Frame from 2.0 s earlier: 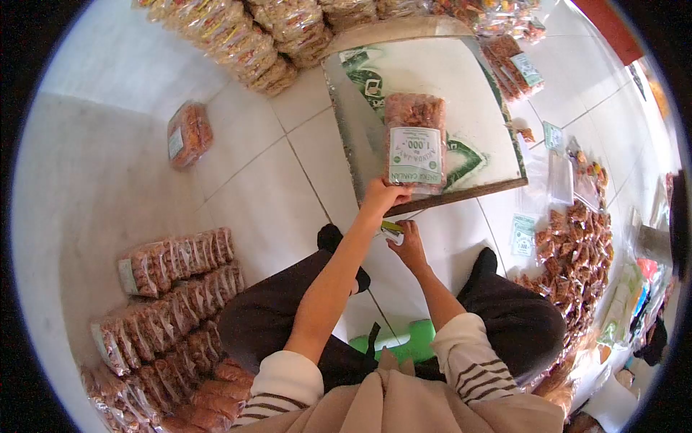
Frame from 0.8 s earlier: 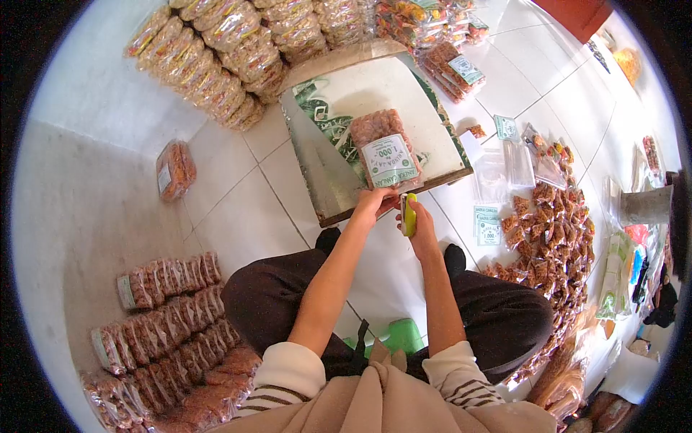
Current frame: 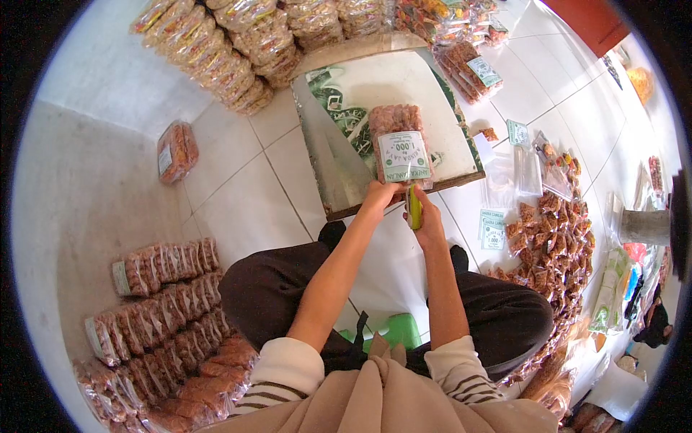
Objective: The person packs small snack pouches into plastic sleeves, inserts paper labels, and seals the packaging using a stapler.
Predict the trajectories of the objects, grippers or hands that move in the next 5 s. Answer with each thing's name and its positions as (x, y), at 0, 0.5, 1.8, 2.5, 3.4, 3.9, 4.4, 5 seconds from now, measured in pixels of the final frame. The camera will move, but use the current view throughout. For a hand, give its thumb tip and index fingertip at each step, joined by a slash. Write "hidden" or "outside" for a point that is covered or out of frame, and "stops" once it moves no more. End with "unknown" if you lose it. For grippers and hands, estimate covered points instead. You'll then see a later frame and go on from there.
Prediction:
labeled pack of snack pouches: (400, 146) (401, 147) (401, 150) (400, 148) (516, 140) (494, 92) (479, 65) (469, 65)
yellow-green stapler: (414, 207) (413, 208) (407, 239) (399, 236) stops
left hand: (403, 186)/(402, 183) (408, 187)/(406, 185) (403, 226)/(402, 224) (380, 155)/(361, 153) (542, 183)/(525, 163) (514, 97)/(475, 83) (497, 63)/(470, 57) (485, 60)/(452, 56)
right hand: (419, 187)/(408, 194) (414, 186)/(407, 191) (412, 221)/(402, 225) (431, 159)/(428, 156) (572, 207)/(553, 192) (531, 105)/(522, 106) (510, 65)/(511, 63) (507, 64)/(507, 65)

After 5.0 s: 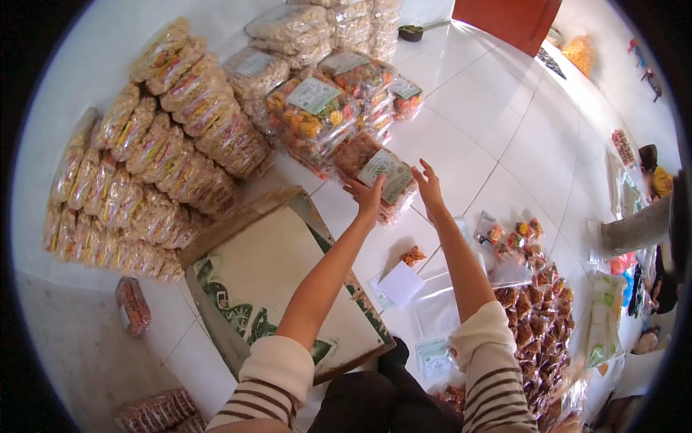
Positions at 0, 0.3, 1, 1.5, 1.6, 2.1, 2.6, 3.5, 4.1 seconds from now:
clear plastic sleeve: (436, 309) (436, 309) (436, 309) (436, 309) (438, 297) (472, 309) (417, 414) (280, 429) (262, 420)
left hand: (382, 176)/(344, 180) (395, 198)/(350, 179) (448, 326)/(448, 308) (432, 322)/(435, 308) (434, 322)/(437, 309) (462, 315)/(466, 308) outside outside (223, 429)/(212, 432)
right hand: (413, 168)/(418, 163) (448, 213)/(443, 210) (486, 351)/(488, 343) (432, 332)/(446, 317) (438, 328)/(448, 318) (491, 321)/(496, 314) outside outside outside

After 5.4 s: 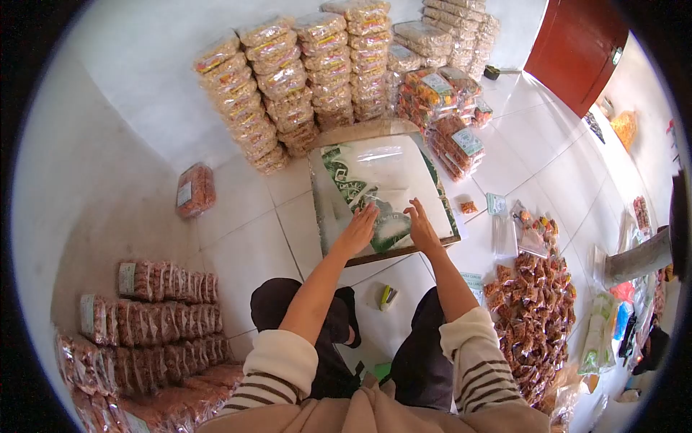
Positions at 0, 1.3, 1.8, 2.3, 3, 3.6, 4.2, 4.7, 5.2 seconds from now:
clear plastic sleeve: (388, 195) (385, 201) (385, 201) (385, 201) (385, 201) (385, 201) (384, 209) (387, 207) (400, 206)
bunch of small brown snack pouches: hidden hidden (504, 316) (489, 279) (531, 270) (438, 227) (434, 233) (409, 236) (420, 228)
left hand: (370, 229)/(380, 208) (510, 322)/(514, 313) (495, 316)/(498, 309) (489, 281)/(487, 276) (523, 260)/(519, 254) (421, 206)/(444, 201) (388, 231)/(382, 225) (391, 214)/(391, 217) (402, 219)/(401, 219)
right hand: (418, 223)/(407, 212) (518, 358)/(520, 356) (499, 320)/(510, 314) (499, 295)/(513, 282) (530, 271)/(537, 266) (428, 245)/(449, 217) (426, 238)/(442, 227) (404, 244)/(415, 227) (413, 235)/(426, 225)

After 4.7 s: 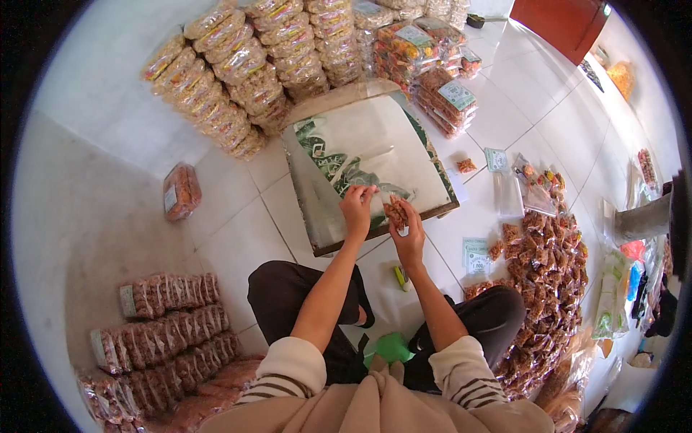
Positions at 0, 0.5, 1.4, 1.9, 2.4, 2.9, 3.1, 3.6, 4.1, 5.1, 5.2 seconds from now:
clear plastic sleeve: (373, 179) (387, 176) (383, 181) (381, 175) (387, 171) (389, 174) (391, 173) (387, 171) (390, 165) (386, 174) (386, 174)
bunch of small brown snack pouches: (397, 213) (409, 201) (396, 191) (386, 153) (386, 149) (393, 148) (393, 147) (390, 142) (385, 147) stops
left hand: (376, 189)/(376, 191) (388, 193)/(387, 194) (396, 221)/(393, 207) (386, 231)/(390, 222) (374, 148)/(372, 152) (381, 153)/(374, 154) (387, 154)/(379, 158) (384, 152)/(370, 156) (386, 145)/(379, 139) (502, 283)/(500, 275) (505, 279)/(502, 270)
right hand: (394, 221)/(403, 202) (402, 209)/(417, 195) (393, 201)/(405, 179) (390, 153)/(391, 141) (383, 156)/(395, 142) (391, 158)/(402, 152) (393, 156)/(402, 157) (390, 162)/(392, 157) (486, 245)/(485, 229) (500, 291)/(511, 284) (500, 289)/(510, 281)

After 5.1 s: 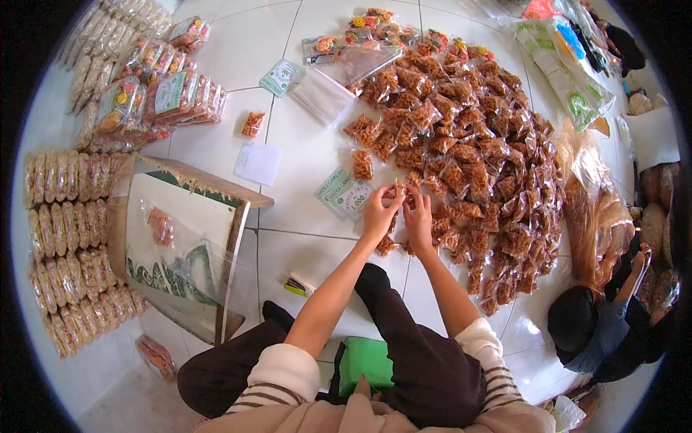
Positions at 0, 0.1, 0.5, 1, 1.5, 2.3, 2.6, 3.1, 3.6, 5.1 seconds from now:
clear plastic sleeve: (184, 244) (184, 244) (184, 244) (184, 244) (184, 244) (191, 244) (191, 251) (194, 242) (188, 248) (198, 229)
bunch of small brown snack pouches: (400, 193) (393, 193) (364, 186) (333, 178) (131, 393) (263, 273) (258, 293) (224, 318) (220, 325) (164, 264)
left hand: (401, 197)/(390, 188) (395, 193)/(384, 185) (369, 189)/(356, 189) (317, 215)/(324, 199) (100, 374)/(98, 333) (241, 308)/(220, 306) (229, 310)/(224, 314) (219, 299)/(219, 293) (197, 308)/(199, 298) (149, 258)/(158, 257)
right hand: (407, 207)/(411, 188) (401, 207)/(404, 189) (406, 195)/(403, 178) (330, 203)/(351, 163) (154, 414)/(111, 416) (258, 284)/(274, 263) (256, 305)/(269, 282) (228, 330)/(231, 308) (233, 330)/(220, 319) (172, 267)/(158, 252)

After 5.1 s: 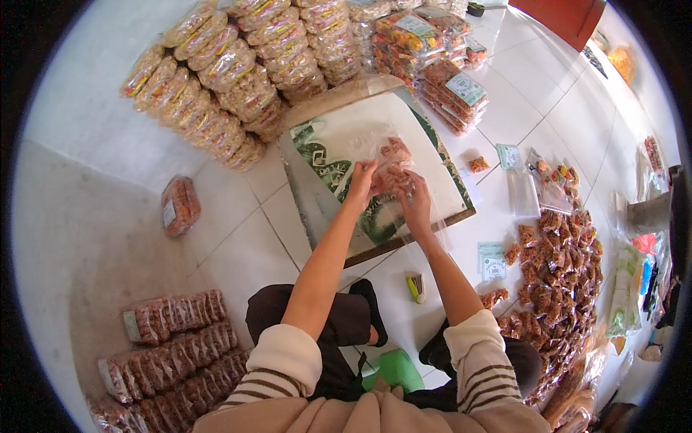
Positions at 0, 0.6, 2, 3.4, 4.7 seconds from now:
clear plastic sleeve: (397, 182) (393, 180) (405, 179) (395, 173) (422, 181)
bunch of small brown snack pouches: (396, 152) (396, 152) (399, 140) (387, 134) (387, 134)
bunch of small brown snack pouches: (396, 180) (391, 169) (399, 158) (384, 149) (418, 155)
left hand: (376, 158)/(375, 164) (384, 162)/(373, 163) (386, 155)/(389, 155) (381, 173)/(381, 158) (518, 287)/(527, 272)
right hand: (396, 188)/(406, 169) (383, 186)/(387, 163) (392, 164)/(402, 146) (396, 185)/(393, 159) (518, 284)/(524, 281)

